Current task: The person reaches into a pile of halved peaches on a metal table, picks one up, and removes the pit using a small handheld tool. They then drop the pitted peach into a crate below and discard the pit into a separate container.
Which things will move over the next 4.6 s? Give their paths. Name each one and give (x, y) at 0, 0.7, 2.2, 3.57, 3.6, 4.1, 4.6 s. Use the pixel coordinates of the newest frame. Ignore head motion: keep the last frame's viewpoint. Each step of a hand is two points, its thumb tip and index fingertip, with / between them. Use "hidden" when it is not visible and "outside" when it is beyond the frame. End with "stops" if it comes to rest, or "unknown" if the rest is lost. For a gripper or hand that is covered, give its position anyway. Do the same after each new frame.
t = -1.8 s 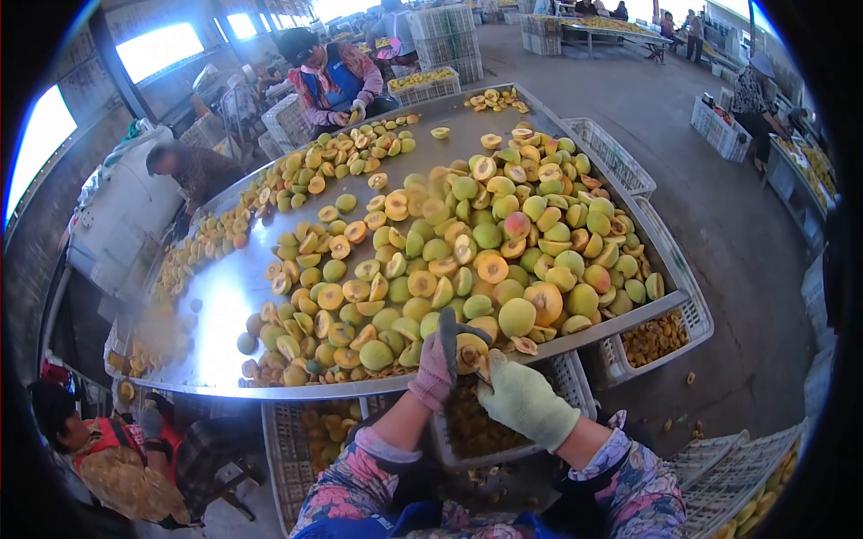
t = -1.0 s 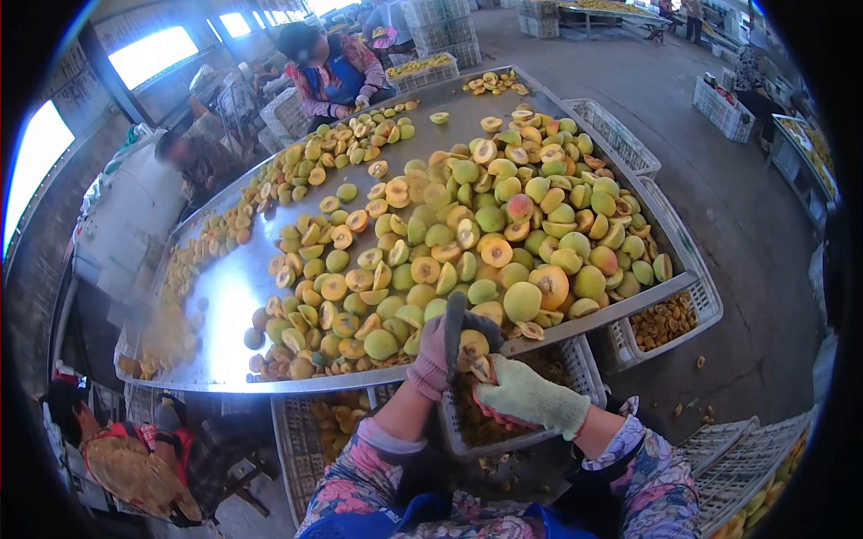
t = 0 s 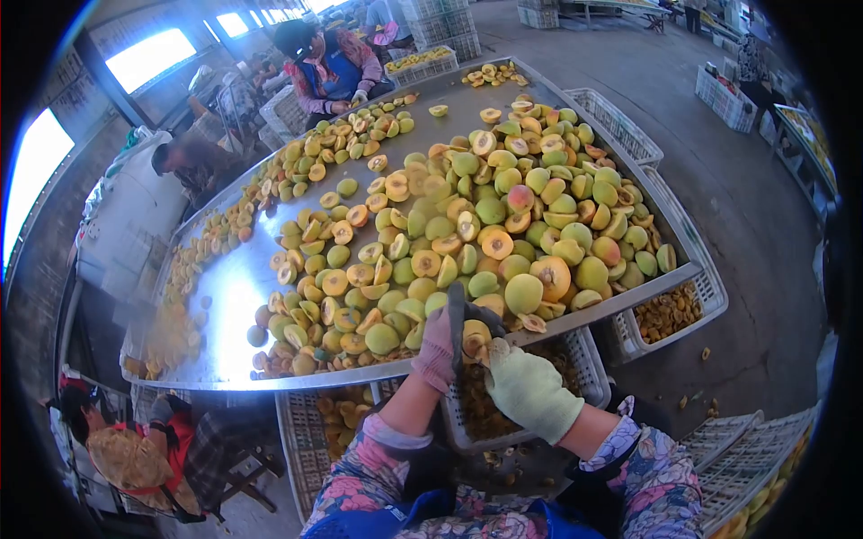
small metal pitting tool: (485, 356) (497, 374) (482, 394) (481, 355) (479, 356) (473, 359) (469, 367)
orange-yellow peach half: (341, 232) (341, 232) hidden (446, 349) (445, 348) (461, 342) (455, 348)
left hand: (500, 341)/(474, 294) (459, 305)/(475, 299) (345, 245)/(339, 231) (440, 340)/(465, 317) (444, 342)/(465, 318) (478, 338)/(471, 319) (441, 321)/(478, 322)
right hand: (492, 371)/(498, 359) (507, 389)/(513, 374) (490, 404)/(495, 395) (483, 375)/(499, 360) (483, 375)/(497, 361) (474, 381)/(488, 364) (458, 393)/(465, 391)

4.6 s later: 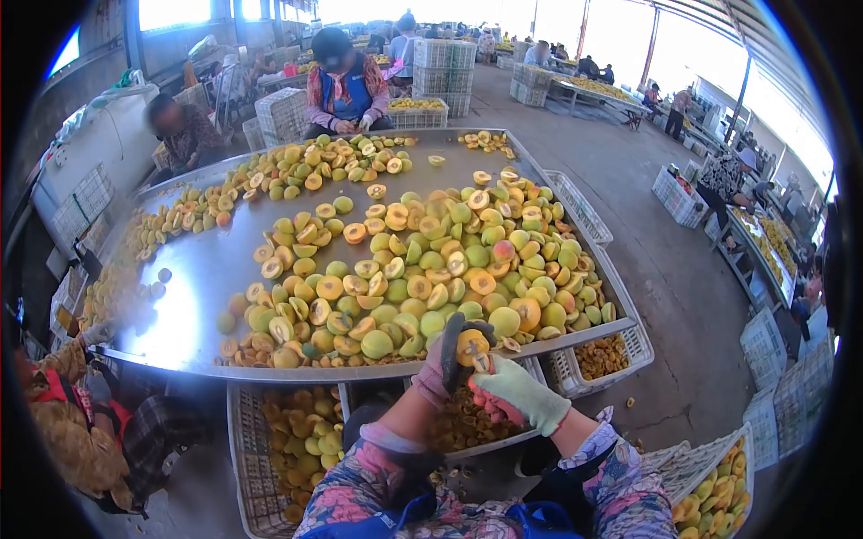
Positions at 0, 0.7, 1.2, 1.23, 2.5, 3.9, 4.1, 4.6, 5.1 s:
small metal pitting tool: (483, 361) (464, 370) (471, 383) (471, 383) (477, 400) (518, 323) (523, 318) (499, 345) (489, 357)
orange peach half: (355, 233) (355, 233) (355, 233) (355, 233) (355, 233) (490, 344) (486, 333) (481, 338) (476, 344)
left hand: (464, 324)/(485, 331) (451, 323)/(477, 340) (453, 320)/(486, 338) (452, 320)/(485, 337) (357, 243)/(338, 222) (476, 316)/(495, 327) (472, 312)/(491, 323) (486, 347)/(483, 321) (482, 344)/(474, 323)
right hand: (474, 381)/(475, 382) (465, 387)/(456, 394) (466, 403)/(471, 404) (467, 405)/(473, 405) (477, 415)/(485, 403) (513, 332)/(502, 337) (514, 329)/(508, 329) (498, 356)/(505, 348) (483, 370)/(487, 365)

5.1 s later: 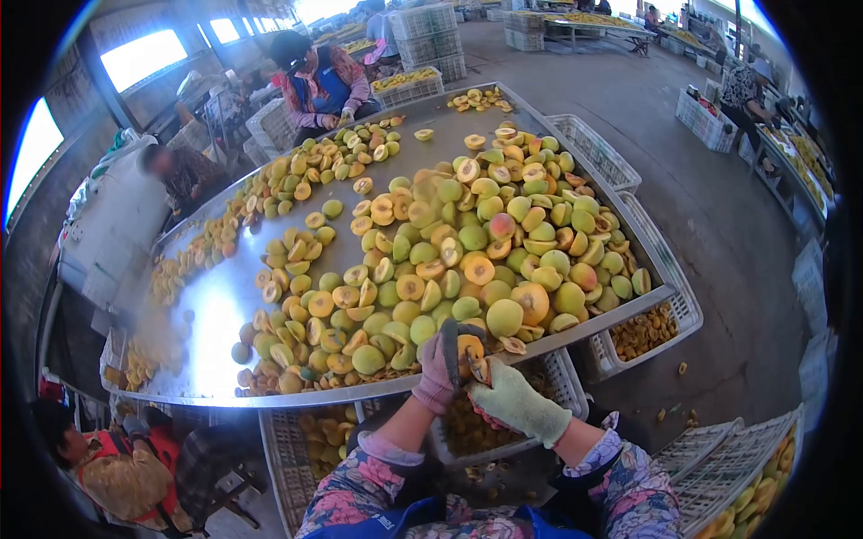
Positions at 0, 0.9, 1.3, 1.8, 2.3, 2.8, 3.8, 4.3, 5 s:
small metal pitting tool: (480, 369) (483, 356) (505, 334) (491, 358) (483, 365) (479, 377) (478, 379) (484, 376) (491, 379)
left hand: (478, 350)/(466, 326) (478, 347)/(470, 321) (466, 357)/(481, 322) (461, 336)/(484, 327) (485, 357)/(479, 339) (479, 354)/(481, 345) (490, 359)/(475, 328) (494, 348)/(483, 337) (497, 350)/(487, 331)
right hand: (471, 387)/(480, 377) (476, 373)/(479, 364) (492, 353)/(489, 346) (491, 371)/(500, 362) (486, 384)/(493, 366) (472, 398)/(475, 396) (477, 396)/(489, 379) (479, 394)/(484, 390) (484, 397)/(491, 385)

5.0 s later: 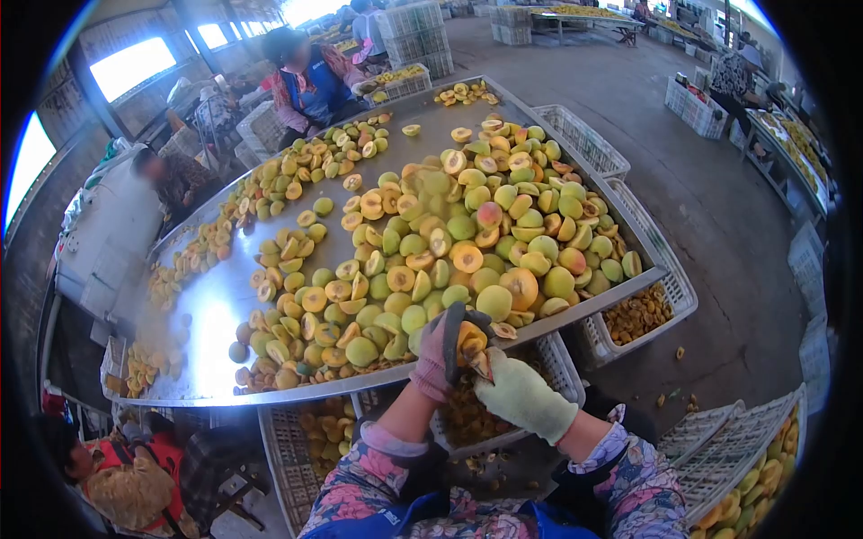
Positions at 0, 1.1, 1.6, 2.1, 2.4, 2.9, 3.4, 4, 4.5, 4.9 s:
small metal pitting tool: (481, 364) (475, 390) (452, 388) (435, 385) (451, 333) (489, 314) (476, 337) (466, 351) (465, 359) (459, 360)
golden peach half: hidden hidden hidden hidden (369, 274) (453, 328) (458, 335) stops
left hand: (485, 334)/(475, 317) (311, 374)/(298, 369) (295, 267)/(271, 255) (317, 258)/(309, 243) (371, 300)/(359, 248) (428, 320)/(454, 301) (448, 323)/(460, 312) (443, 316)/(457, 321) (450, 315)/(462, 317) (446, 308)/(460, 318)
right hand: (475, 382)/(482, 370) (481, 401)/(491, 386) (455, 399)/(466, 384) (441, 389)/(446, 380) (438, 351)/(441, 346) (466, 326)/(465, 328) (478, 351)/(484, 338) (468, 370)/(477, 351) (457, 377)/(459, 378) (452, 380)/(455, 381)

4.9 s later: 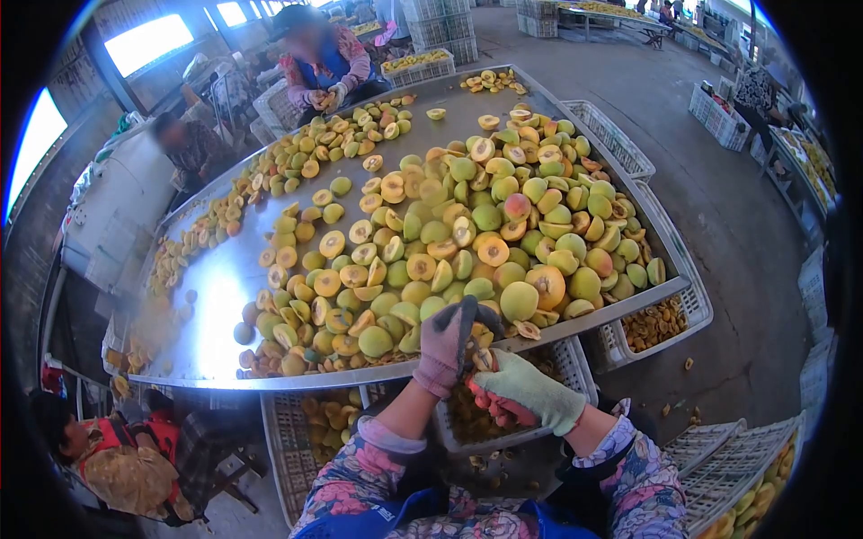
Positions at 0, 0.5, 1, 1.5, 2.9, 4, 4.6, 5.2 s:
small metal pitting tool: (483, 360) (484, 362) (482, 364) (485, 364) (479, 389) (524, 331) (509, 344) (499, 351)
large yellow peach half: (332, 244) (332, 244) (332, 244) (332, 244) hidden (498, 314) (493, 331) (488, 332)
left hand: (472, 304)/(486, 315) (478, 305)/(492, 321) (474, 302)/(491, 319) (474, 306)/(491, 312) (343, 250)/(313, 237) (499, 337)/(499, 306) (492, 331)/(489, 302) (484, 340)/(477, 310)
right hand: (474, 380)/(476, 381) (476, 384)/(479, 387) (468, 387)/(476, 390) (478, 381)/(476, 390) (481, 402)/(493, 387) (513, 349)/(514, 345) (507, 361)/(520, 342) (497, 371)/(506, 356)

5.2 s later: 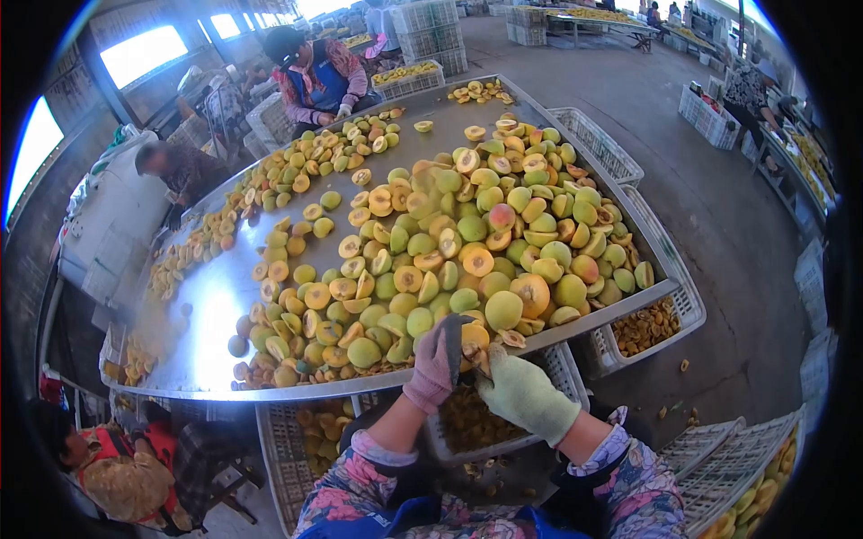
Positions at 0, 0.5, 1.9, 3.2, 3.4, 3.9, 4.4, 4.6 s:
small metal pitting tool: (483, 360) (477, 369) (475, 375) (481, 387) (483, 384) (483, 338) (487, 351) (463, 347)
pale yellow peach half: hidden hidden hidden hidden hidden (395, 292) (446, 369) (433, 355)
left hand: (469, 349)/(461, 320) (481, 351)/(466, 317) (486, 353)/(473, 313) (359, 253)/(333, 238) (364, 252)/(348, 243) (399, 313)/(399, 277) (434, 361)/(471, 360) (401, 337)/(455, 336)
right hand: (482, 379)/(491, 365) (467, 390)/(472, 396) (474, 392)/(482, 378) (482, 401)/(499, 388) (485, 397)/(497, 388) (472, 356)/(472, 362) (460, 370)/(467, 369) (446, 365)/(458, 354)

